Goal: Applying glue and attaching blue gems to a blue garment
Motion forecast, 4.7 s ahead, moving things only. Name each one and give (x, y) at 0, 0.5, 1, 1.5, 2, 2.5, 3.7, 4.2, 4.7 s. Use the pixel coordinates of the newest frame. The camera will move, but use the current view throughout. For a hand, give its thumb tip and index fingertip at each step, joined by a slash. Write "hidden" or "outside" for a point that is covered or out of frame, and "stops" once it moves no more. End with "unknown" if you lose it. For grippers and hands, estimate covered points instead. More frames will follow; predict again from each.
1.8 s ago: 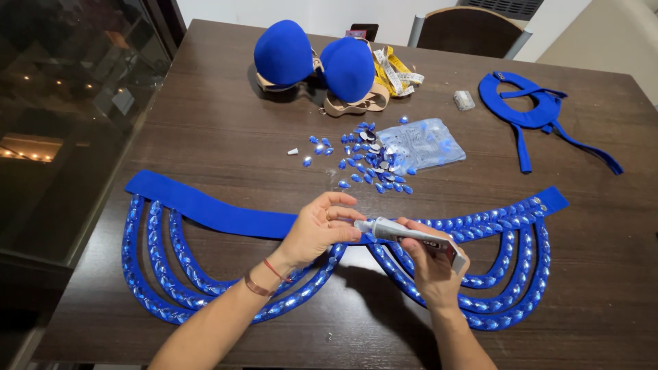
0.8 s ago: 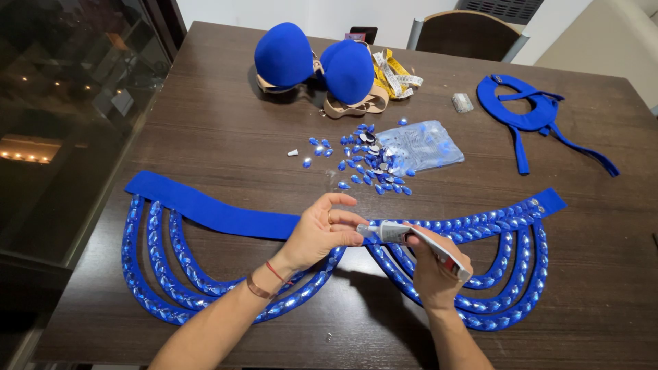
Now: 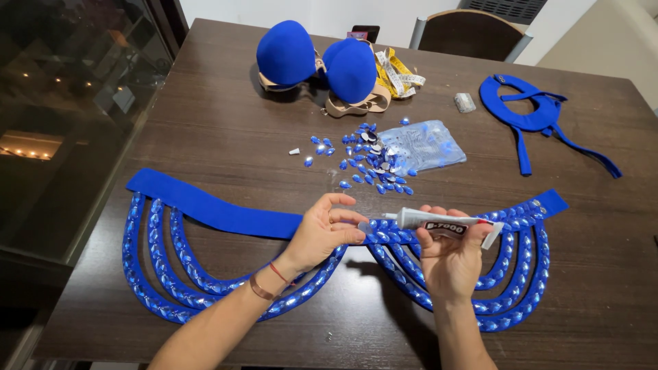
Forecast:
B-7000 glue tube: (444, 223) (424, 236) (422, 236) (421, 242) (423, 240) (426, 240) (375, 284) (363, 300) (363, 300)
blue teardrop gem: (364, 227) (367, 230) (368, 230) (367, 228) (367, 229) (366, 227) (345, 206) (367, 235) (372, 242)
left hand: (364, 236)/(353, 202) (368, 238)/(355, 203) (370, 241)/(357, 204) (366, 240)/(356, 206) (366, 240)/(356, 206) (366, 239)/(353, 214) (343, 208)/(331, 195) (363, 232)/(355, 224) (370, 245)/(370, 237)
right hand: (488, 227)/(450, 211) (465, 236)/(429, 231) (462, 237)/(427, 235) (454, 242)/(428, 241) (460, 242)/(431, 239) (464, 241)/(434, 239) (383, 270)/(392, 249) (375, 273)/(382, 248) (380, 253)/(376, 250)

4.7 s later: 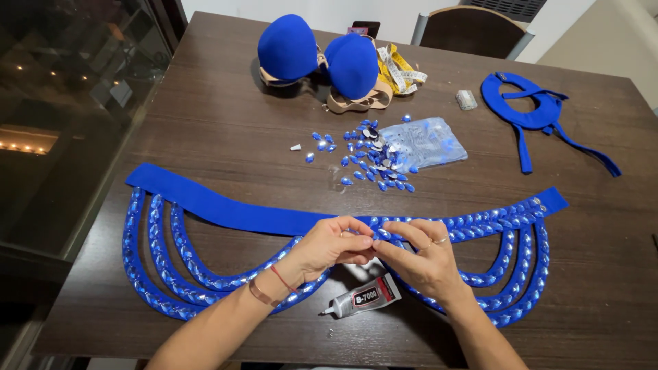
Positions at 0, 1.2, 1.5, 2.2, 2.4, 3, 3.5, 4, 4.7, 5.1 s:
blue teardrop gem: (373, 239) (335, 230) stops
blue teardrop gem: hidden hidden hidden hidden hidden hidden hidden hidden (394, 154) (349, 202)
left hand: (371, 243)/(370, 234) (334, 236)/(326, 229) (335, 239)/(325, 231) (328, 226)/(324, 222) (326, 228)/(335, 224) (330, 232)/(335, 230) (317, 211)/(319, 207) (321, 209)/(318, 203) (335, 210)/(326, 211) (346, 218)/(341, 199)
right hand: (381, 250)/(377, 247) (392, 230)/(400, 213) (389, 234)/(398, 214) (389, 235)/(400, 213) (390, 233)/(399, 213) (383, 218)/(389, 199) (371, 163)/(367, 150) (382, 158)/(381, 144) (389, 160)/(397, 150) (352, 204)/(354, 197)

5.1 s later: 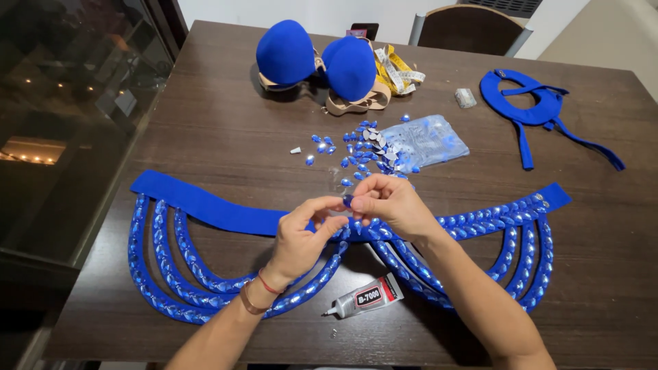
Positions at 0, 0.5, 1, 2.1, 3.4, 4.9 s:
B-7000 glue tube: (366, 297) (366, 297) (366, 297) (366, 297) (366, 297) (378, 283)
blue teardrop gem: (349, 201) (340, 215) (320, 200) (329, 220) (310, 201) (326, 211)
left hand: (346, 218)/(340, 199) (341, 221)/(337, 206) (321, 206)/(318, 194) (332, 228)/(328, 218) (313, 208)/(308, 197) (326, 218)/(328, 209)
right hand: (352, 204)/(354, 197) (352, 224)/(354, 209) (356, 243)/(343, 233) (350, 243)/(338, 234) (350, 247)/(337, 233) (379, 306)/(372, 284)

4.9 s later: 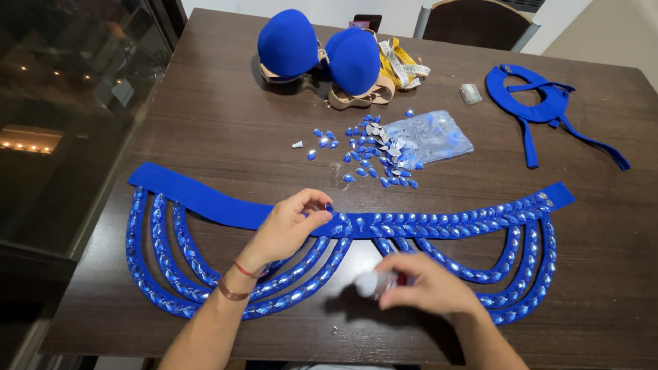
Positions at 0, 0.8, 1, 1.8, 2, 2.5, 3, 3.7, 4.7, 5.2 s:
B-7000 glue tube: (380, 282) (459, 208) (431, 210) (404, 228) (404, 229) (414, 225) (426, 223) (373, 226) (370, 239) (365, 232)
blue teardrop gem: (329, 208) (357, 224) (359, 225) (357, 233) (357, 235) (356, 240) (365, 277) stops
left hand: (328, 215)/(330, 206) (356, 229)/(356, 210) (359, 232)/(361, 215) (370, 247)/(372, 231) (372, 252)/(374, 235) (360, 249)/(356, 238) (366, 284)/(363, 273) (374, 255)/(376, 245) (358, 244)/(363, 241) (360, 239)/(359, 243)
right hand: (382, 305)/(374, 282) (478, 197)/(451, 209) (440, 200)/(421, 202) (397, 228)/(394, 213) (394, 231)/(393, 214) (410, 221)/(403, 210) (416, 218)/(419, 208) (379, 245)/(381, 228) (367, 248)/(372, 241) (364, 244)/(366, 239)

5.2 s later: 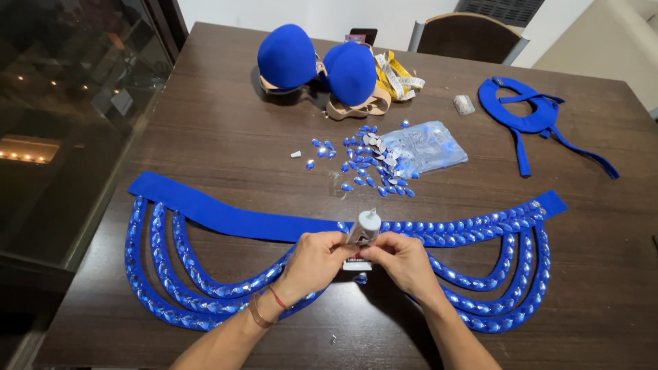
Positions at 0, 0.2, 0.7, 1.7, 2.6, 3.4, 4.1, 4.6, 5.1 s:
B-7000 glue tube: (362, 239) (365, 240) (364, 239) (379, 230) (361, 226) (446, 199) stops
left hand: (357, 247)/(356, 250) (356, 250)/(353, 258) (357, 244)/(357, 250) (377, 268)/(378, 258) (356, 245)/(332, 241) (362, 286)/(354, 278) (373, 326)/(371, 327) (375, 336)/(374, 335) (360, 304)/(369, 309)
right hand: (361, 251)/(363, 246) (363, 249)/(366, 245) (366, 248)/(364, 244) (372, 247)/(375, 231) (365, 246)/(361, 241) (464, 205)/(458, 201) stops

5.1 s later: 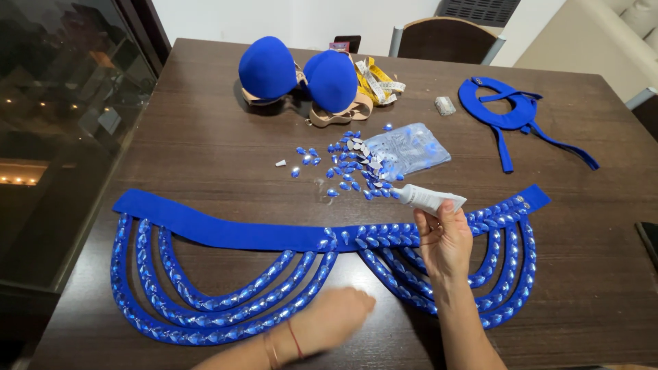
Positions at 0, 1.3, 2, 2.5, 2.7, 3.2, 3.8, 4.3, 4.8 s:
B-7000 glue tube: (431, 200) (401, 217) (394, 238) (395, 240) (392, 241) (393, 238) (410, 229) (399, 212) (411, 203)
blue teardrop gem: hidden (352, 235) (348, 237) (347, 237) (347, 237) (345, 237) (345, 238) (321, 221) (299, 202)
left hand: (351, 309)/(361, 313) (355, 243)/(353, 229) (349, 249)/(349, 233) (348, 247)/(348, 231) (347, 247)/(348, 230) (345, 249)/(346, 231) (342, 248)/(345, 233) (325, 230)/(322, 212) (292, 198)/(293, 195)
right hand: (450, 203)/(441, 198) (420, 217)/(417, 215) (412, 241)/(418, 239) (413, 244)/(420, 244) (413, 245)/(418, 247) (414, 242)/(419, 245) (429, 231)/(433, 231) (415, 206)/(413, 206) (419, 199)/(429, 190)

